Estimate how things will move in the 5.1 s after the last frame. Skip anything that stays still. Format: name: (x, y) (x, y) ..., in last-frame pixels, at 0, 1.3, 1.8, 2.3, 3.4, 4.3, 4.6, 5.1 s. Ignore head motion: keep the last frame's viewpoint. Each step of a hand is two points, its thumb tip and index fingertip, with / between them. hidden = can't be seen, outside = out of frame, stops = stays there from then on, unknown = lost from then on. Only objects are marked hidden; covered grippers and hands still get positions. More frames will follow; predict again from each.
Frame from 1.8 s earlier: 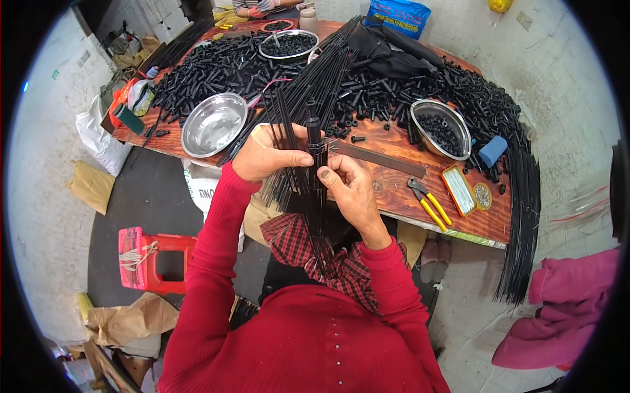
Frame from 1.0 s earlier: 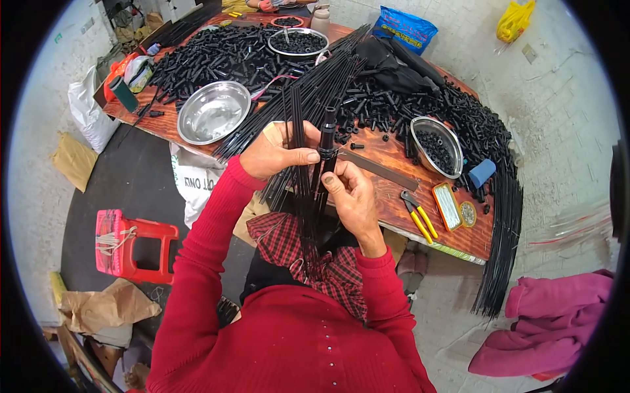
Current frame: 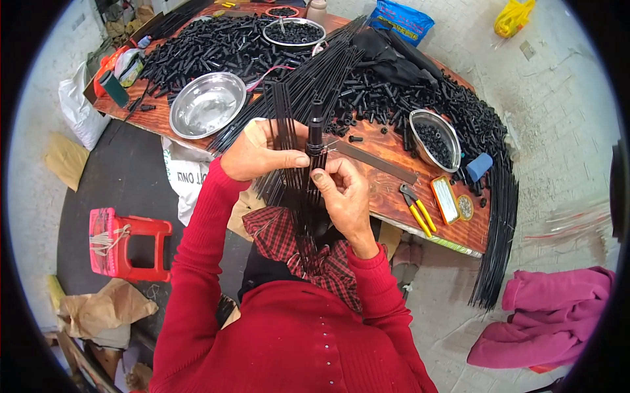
black umbrella rib bundle with plastic hub: (303, 179) (305, 176) (305, 177) (302, 174) (294, 183) (300, 180) (290, 184) (270, 187)
left hand: (306, 160)/(313, 136) (306, 151)/(314, 133) (308, 149)/(314, 133) (307, 146)/(314, 129) (304, 155)/(311, 137) (307, 156)/(313, 136) (288, 157)/(293, 137) (268, 161)/(274, 140)
right hand: (315, 173)/(321, 177) (314, 169)/(318, 174) (312, 170)/(315, 169) (311, 167)/(313, 167) (305, 173)/(312, 172) (330, 155)/(327, 171) (304, 173)/(302, 174) (281, 178)/(281, 178)

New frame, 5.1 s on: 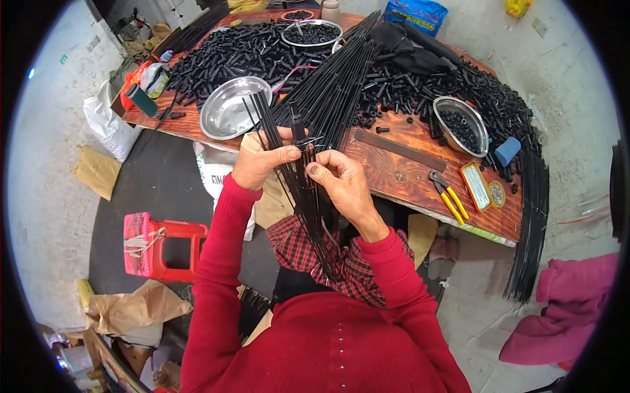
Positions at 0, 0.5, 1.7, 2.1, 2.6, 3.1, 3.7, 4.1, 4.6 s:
left hand: (296, 152)/(300, 133) (292, 147)/(296, 131) (304, 150)/(303, 126) (307, 151)/(307, 128) (306, 150)/(308, 126) (307, 153)/(310, 128) stops
right hand: (309, 167)/(309, 168) (304, 163)/(309, 166) (310, 173)/(313, 169) (314, 172)/(321, 171) (313, 169)/(315, 167) (314, 172)/(317, 173) (329, 142)/(327, 164) (319, 163)/(325, 163) (318, 167)/(328, 160)

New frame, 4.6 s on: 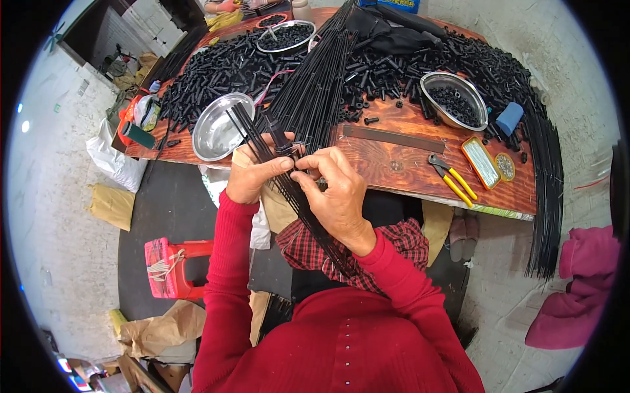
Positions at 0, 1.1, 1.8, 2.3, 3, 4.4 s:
right hand: (298, 175)/(305, 167) (299, 178)/(303, 170) (300, 159)/(312, 161) (304, 167)/(308, 165) stops

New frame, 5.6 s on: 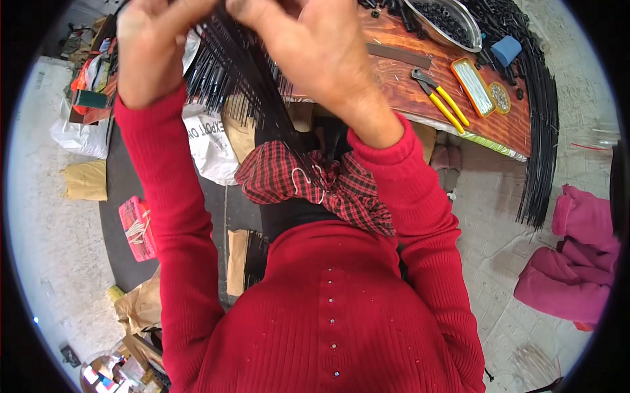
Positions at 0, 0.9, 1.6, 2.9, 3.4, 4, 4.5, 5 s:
black umbrella rib bundle with plastic hub: (246, 64) (149, 107) (280, 93) (252, 110) stops
left hand: outside (101, 42)/(120, 7) (279, 66)/(278, 37) (255, 97)/(255, 66) (263, 90)/(262, 62) stops
right hand: outside/(252, 3) (305, 188)/(304, 186) (324, 219)/(318, 210) (270, 102)/(274, 104) (268, 98)/(279, 100) (273, 101)/(277, 98) (271, 96)/(277, 93) (268, 100)/(281, 95)

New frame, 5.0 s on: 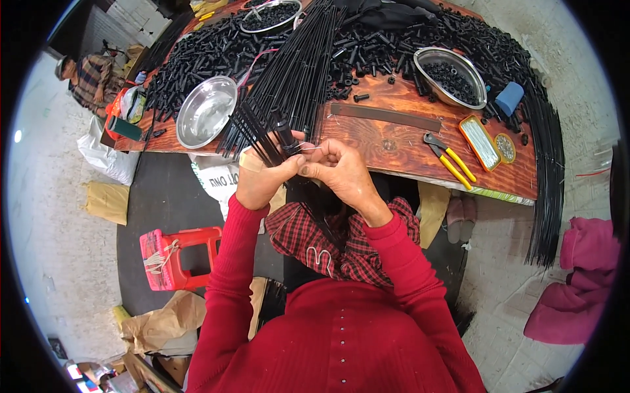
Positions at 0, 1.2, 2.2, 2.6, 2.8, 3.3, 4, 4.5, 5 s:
black umbrella rib bundle with plastic hub: (292, 173) (280, 182) (285, 179) (285, 179) (281, 181) (276, 184) (266, 187) stops
left hand: (301, 157)/(301, 136) (276, 175)/(281, 140) (288, 166)/(288, 139) (291, 166)/(291, 140) (284, 171)/(285, 144) (279, 184)/(278, 152) (273, 195)/(272, 147) (272, 197)/(270, 160) (274, 197)/(274, 166)
right hand: (303, 166)/(314, 162) (292, 170)/(298, 173) (300, 174)/(302, 163) (302, 174)/(301, 162) (299, 181)/(294, 168) (300, 184)/(295, 171) (289, 192)/(287, 180) (290, 193)/(282, 182) (293, 195)/(282, 183)

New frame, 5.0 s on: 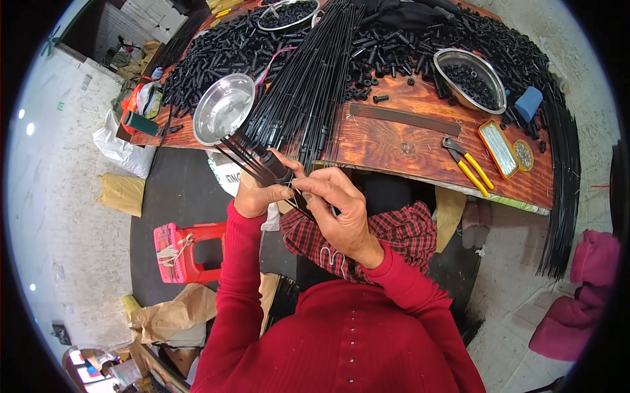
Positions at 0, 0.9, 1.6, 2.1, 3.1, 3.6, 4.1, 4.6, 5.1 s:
black umbrella rib bundle with plastic hub: (283, 189) (297, 188) (313, 187) (332, 189) (333, 182) (335, 183) (335, 185) (334, 195) (329, 196)
yellow-handled pliers: (465, 163) (465, 163) (465, 163) (465, 163) (464, 159) (407, 193) (407, 193) (406, 210) (401, 211)
left hand: (291, 197)/(292, 166) (314, 195)/(302, 165) (327, 183)/(317, 161) (353, 180)/(340, 166) (353, 188)/(356, 164) (356, 188)/(355, 160) (356, 190)/(355, 162) (351, 201)/(354, 178) (349, 208)/(355, 177)
right hand: (310, 197)/(299, 185) (329, 192)/(321, 175) (338, 190)/(337, 176) (359, 180)/(361, 173) (459, 173)/(457, 184) (418, 218)/(419, 199) (413, 217)/(431, 197) (411, 222)/(420, 224) (411, 218)/(418, 238)

